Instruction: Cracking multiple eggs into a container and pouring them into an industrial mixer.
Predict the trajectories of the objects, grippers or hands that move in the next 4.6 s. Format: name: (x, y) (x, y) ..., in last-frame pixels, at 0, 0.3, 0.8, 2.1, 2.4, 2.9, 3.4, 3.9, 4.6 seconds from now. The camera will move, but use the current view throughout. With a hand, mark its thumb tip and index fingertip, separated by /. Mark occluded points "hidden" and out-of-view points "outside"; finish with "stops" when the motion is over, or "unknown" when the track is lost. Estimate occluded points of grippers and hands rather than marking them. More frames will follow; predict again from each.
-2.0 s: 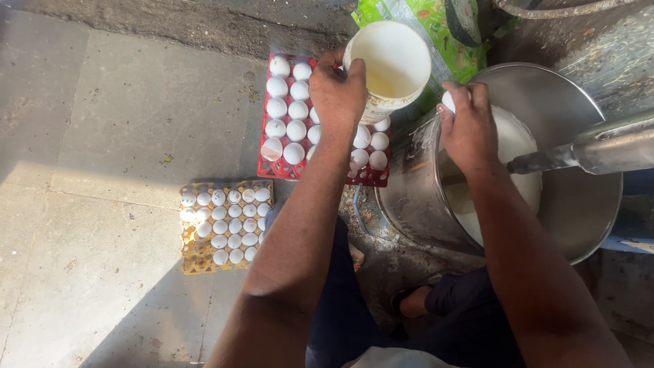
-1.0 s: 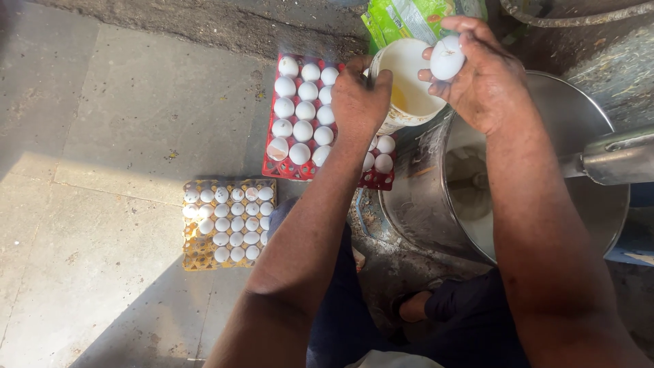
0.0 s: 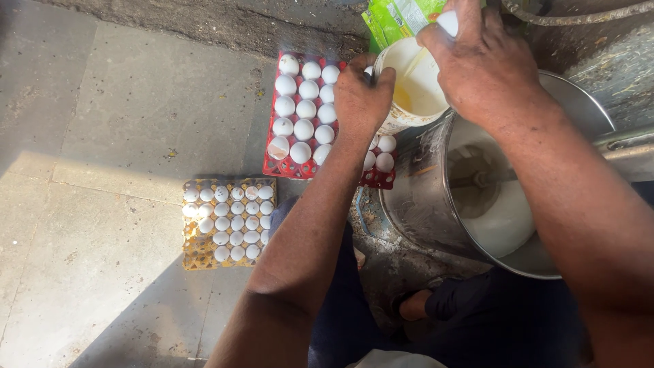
white plastic tub: (410, 84) (413, 83) (410, 82) (364, 44) (366, 44) (332, 30) (340, 31) (344, 35) (346, 39)
white egg: (447, 25) (459, 10) hidden hidden hidden hidden hidden hidden hidden
left hand: (389, 71)/(374, 60) (387, 71)/(373, 59) (385, 68)/(372, 61) (328, 47)/(317, 35) (331, 47)/(319, 36) (303, 46)/(291, 37) (308, 44)/(297, 34) (312, 50)/(304, 40) (314, 49)/(306, 39)
right hand: (446, 64)/(426, 42) (459, 49)/(436, 23) (508, 22)/(503, 18) (356, 143)/(357, 136) (350, 140)/(349, 136) (389, 64)/(392, 55) (344, 71)/(348, 50) (345, 63)/(344, 52) (439, 1)/(427, 5)

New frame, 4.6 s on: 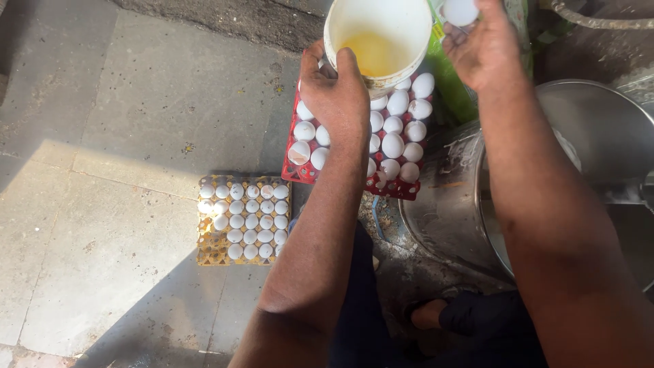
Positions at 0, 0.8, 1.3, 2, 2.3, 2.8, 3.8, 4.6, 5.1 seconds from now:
white plastic tub: (378, 41) (460, 93) (564, 132) (557, 131) (486, 115) (439, 98) (450, 98) (448, 98) (439, 86)
white egg: (460, 10) (447, 239) (550, 276) outside (615, 200) (499, 168) (481, 74) (469, 41) (440, 43)
left hand: (343, 52)/(334, 40) (434, 87)/(428, 56) (544, 194)/(583, 164) (548, 196)/(589, 160) (468, 104)/(456, 87) (409, 86)/(402, 80) (424, 88)/(409, 74) (421, 86)/(408, 74) (404, 80)/(392, 70)
right hand: outside/(464, 1) (448, 237)/(430, 225) (572, 286)/(524, 253) outside/(653, 237) outside/(607, 179) (494, 171)/(501, 149) (486, 58)/(474, 44) (476, 91)/(448, 65) (554, 23)/(527, 6)

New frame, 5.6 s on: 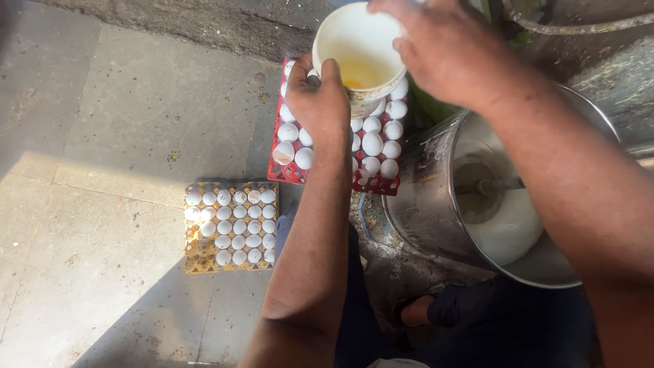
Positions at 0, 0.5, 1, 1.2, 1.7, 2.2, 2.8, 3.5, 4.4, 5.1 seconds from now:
white plastic tub: (360, 55) (319, 42) (321, 43) (323, 44) (333, 44) (338, 48) (331, 44) (397, 69) (412, 84) (410, 83)
white egg: (390, 41) (376, 43) hidden hidden hidden hidden hidden hidden hidden hidden
white egg: hidden hidden hidden hidden hidden hidden (374, 90) (508, 98) (501, 82) (424, 62)
left hand: (330, 60)/(321, 52) (288, 60)/(277, 51) (291, 59)/(282, 52) (294, 59)/(283, 50) (303, 58)/(295, 50) (307, 59)/(295, 50) (300, 55)/(291, 47) (360, 65)/(350, 58) (386, 75)/(374, 66) (389, 73)/(376, 62)
right hand: (399, 35)/(383, 6) (369, 52)/(371, 34) (362, 98)/(365, 87) (356, 106)/(363, 87) (352, 106)/(362, 79) (345, 108)/(350, 73) (379, 93)/(379, 94) (488, 100)/(507, 77) (523, 69)/(511, 59) (420, 65)/(412, 57)

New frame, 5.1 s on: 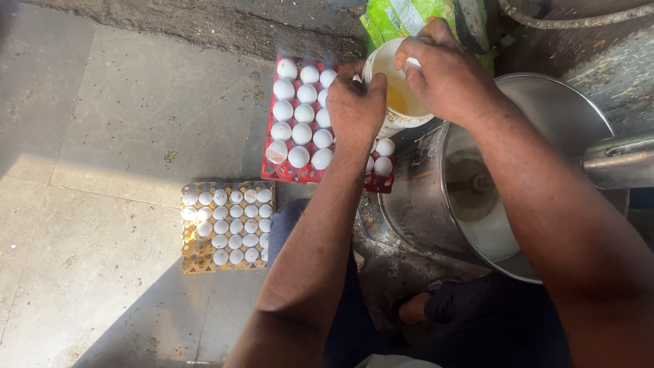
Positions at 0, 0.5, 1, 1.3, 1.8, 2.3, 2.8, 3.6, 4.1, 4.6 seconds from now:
white plastic tub: (401, 86) (401, 86) (403, 83) (395, 83) (316, 45) (343, 51) (443, 92) (530, 132) (532, 131) (373, 50)
white egg: (413, 64) (416, 36) (427, 35) (434, 35) (389, 95) (362, 140) hidden hidden hidden hidden
left hand: (379, 76)/(366, 66) (379, 75)/(367, 64) (375, 74)/(361, 66) (371, 74)/(357, 66) (288, 59)/(277, 48) (312, 61)/(299, 54) (422, 100)/(415, 64) (527, 191)/(561, 170) (529, 188)/(563, 160) (339, 55)/(338, 54)
right hand: (409, 68)/(401, 60) (419, 80)/(399, 53) unknown

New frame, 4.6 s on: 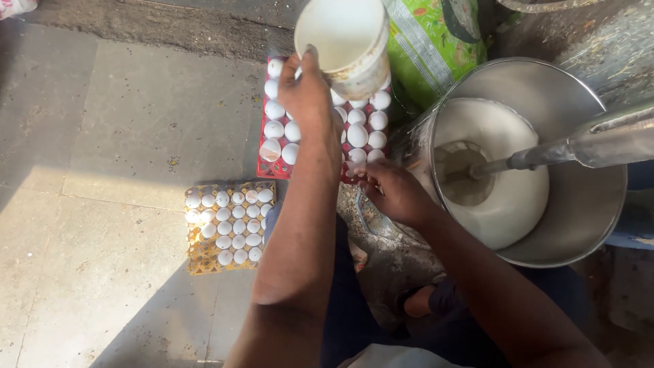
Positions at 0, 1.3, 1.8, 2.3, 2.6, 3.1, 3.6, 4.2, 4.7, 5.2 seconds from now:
white plastic tub: (343, 43) (315, 41) (309, 38) (323, 38) (369, 50) (385, 70) (398, 79) (401, 81) (401, 82) (405, 73)
white egg: hidden hidden (335, 107) (417, 89) (469, 90) (482, 82) (481, 62) (422, 53) (415, 22) hidden
left hand: (310, 50)/(311, 49) (286, 51)/(279, 44) (278, 50)/(270, 41) (295, 51)/(284, 39) (335, 52)/(329, 44) (356, 65)/(345, 58) (371, 72)/(357, 62) (377, 71)/(366, 62) (375, 70)/(365, 64) (372, 68)/(362, 60)
right hand: (360, 186)/(356, 172) (336, 119)/(335, 107) (335, 113)/(342, 104) (421, 92)/(423, 70) (461, 87)/(470, 70) (468, 85)/(478, 65) (504, 44)/(487, 43) (415, 55)/(402, 50) (417, 64)/(397, 46) unknown

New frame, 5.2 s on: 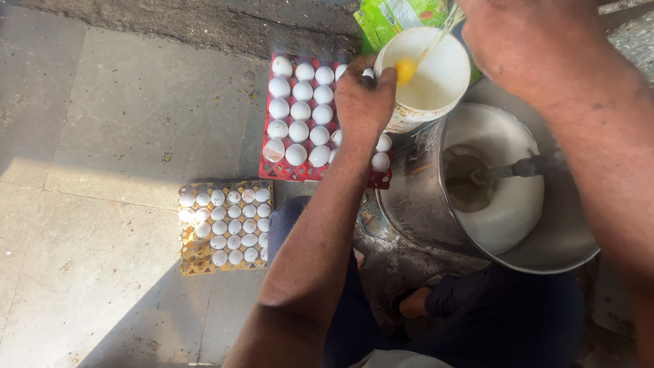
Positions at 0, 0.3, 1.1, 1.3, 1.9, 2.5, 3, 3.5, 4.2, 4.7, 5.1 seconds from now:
white plastic tub: (422, 78) (414, 81) (299, 25) (294, 27) (314, 30) (326, 31) (329, 31) (387, 49) (407, 62) (414, 67) (401, 69)
white egg: hidden hidden (351, 89) (344, 114) hidden hidden hidden hidden hidden hidden hidden
white egg: (320, 135) (320, 135) hidden hidden hidden hidden (381, 114) (513, 76) (510, 76) (497, 43) (429, 38)
left hand: (390, 70)/(378, 62) (387, 71)/(371, 63) (274, 45)/(254, 34) (271, 47)/(251, 36) (285, 48)/(272, 38) (296, 46)/(284, 35) (300, 42)/(289, 31) (356, 51)/(344, 41) (378, 61)/(364, 51) (385, 64)/(371, 53) (382, 65)/(369, 55)

